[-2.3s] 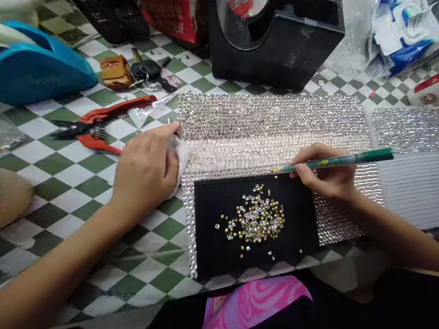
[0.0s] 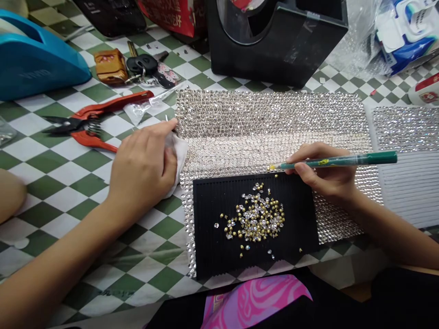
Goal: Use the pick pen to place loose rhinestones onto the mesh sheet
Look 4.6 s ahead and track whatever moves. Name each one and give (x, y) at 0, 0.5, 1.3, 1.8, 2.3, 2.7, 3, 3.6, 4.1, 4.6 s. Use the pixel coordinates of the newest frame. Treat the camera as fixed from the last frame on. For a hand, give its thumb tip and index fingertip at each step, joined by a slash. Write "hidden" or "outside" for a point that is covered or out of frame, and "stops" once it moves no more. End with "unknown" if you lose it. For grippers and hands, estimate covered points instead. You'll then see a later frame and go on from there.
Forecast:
green pick pen with yellow tip: (333, 162) (330, 166) (328, 165) (323, 160) (320, 164) (315, 163) (322, 153) (281, 169) (257, 165) (251, 164)
right hand: (292, 166)/(289, 169) (289, 170)/(286, 171) (288, 169)/(284, 171) (286, 169)/(282, 170) (285, 171)/(279, 173) (282, 171)/(275, 172) (291, 163)/(285, 164) (268, 177)/(264, 181) (252, 167)/(246, 181) (250, 168)/(249, 181)

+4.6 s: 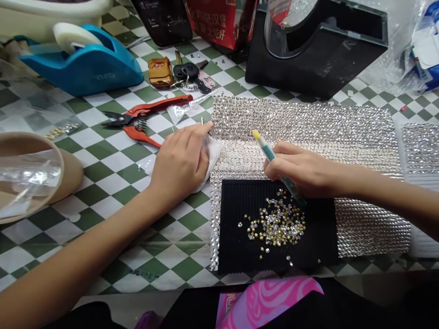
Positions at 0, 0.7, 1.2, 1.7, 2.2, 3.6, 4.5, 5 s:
green pick pen with yellow tip: (279, 168) (327, 148) (322, 143) (316, 143) (316, 143) (323, 147) (306, 152) (308, 158)
left hand: (204, 145)/(213, 125) (203, 144)/(210, 126) (202, 148)/(209, 125) (203, 146)/(209, 125) (205, 149)/(211, 125) (230, 220)/(264, 198) (236, 226)/(264, 200) (238, 231)/(261, 201)
right hand: (277, 172)/(275, 184) (286, 162)/(287, 169) (286, 157)/(289, 167) (283, 157)/(288, 168) (282, 159)/(285, 169) (285, 161)/(286, 170) (284, 160)/(282, 172) (288, 164)/(283, 171)

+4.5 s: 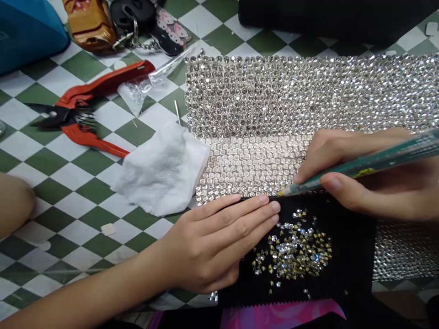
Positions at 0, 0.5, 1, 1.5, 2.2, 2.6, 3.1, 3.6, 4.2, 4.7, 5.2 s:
green pick pen with yellow tip: (361, 167) (364, 179) (362, 175) (361, 158) (360, 158) (360, 204) (362, 164) (361, 162) (360, 159) (360, 168) (372, 166)
left hand: (238, 257)/(275, 221) (240, 263)/(271, 223) (241, 268)/(272, 223) (241, 269)/(272, 224) (242, 269)/(271, 223) (242, 271)/(271, 225) (242, 268)/(272, 225) (238, 264)/(272, 236) (240, 261)/(271, 242) (242, 258)/(270, 240) (260, 217)/(275, 192)
right hand: (313, 177)/(307, 193) (319, 183)/(309, 193) (309, 187)/(299, 195) (306, 171)/(300, 185) (305, 171)/(303, 189) (298, 211)/(299, 207) (296, 180)/(301, 196) (300, 179)/(305, 195) (296, 178)/(306, 195) (302, 180)/(301, 195) (329, 174)/(300, 162)

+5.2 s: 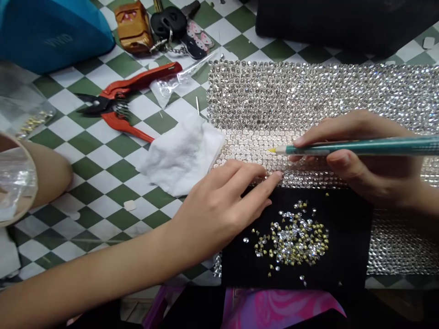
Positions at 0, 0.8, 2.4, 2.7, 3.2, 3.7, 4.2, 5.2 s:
green pick pen with yellow tip: (357, 148) hidden outside outside outside outside outside outside
left hand: (263, 202)/(278, 179) (287, 194)/(293, 196) (221, 172)/(237, 179) stops
right hand: (323, 156)/(301, 149) outside/(420, 126) outside outside outside unknown

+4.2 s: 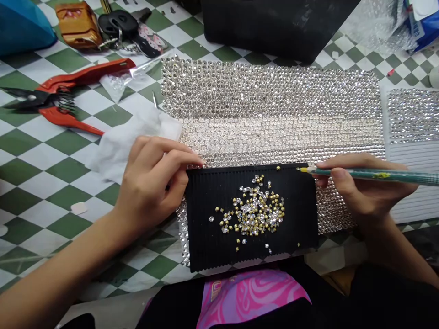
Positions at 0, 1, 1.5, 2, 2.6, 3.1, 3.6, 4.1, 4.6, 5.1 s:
green pick pen with yellow tip: (372, 175) (372, 173) (399, 109) (384, 134) (356, 181) (352, 181) (369, 159) (394, 110) (392, 112) (379, 138)
right hand: (323, 170)/(320, 164) (327, 166)/(325, 164) (386, 100)/(402, 112) unknown

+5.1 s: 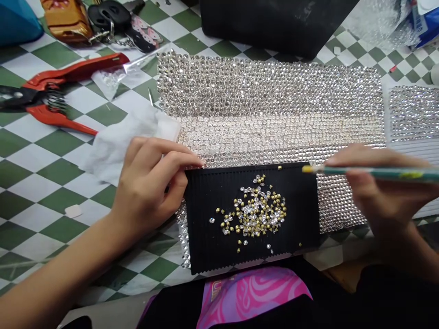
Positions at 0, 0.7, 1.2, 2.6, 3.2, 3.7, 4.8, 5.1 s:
green pick pen with yellow tip: (382, 136) (356, 194) (382, 154) (351, 194) (354, 186) hidden (396, 111) (395, 111)

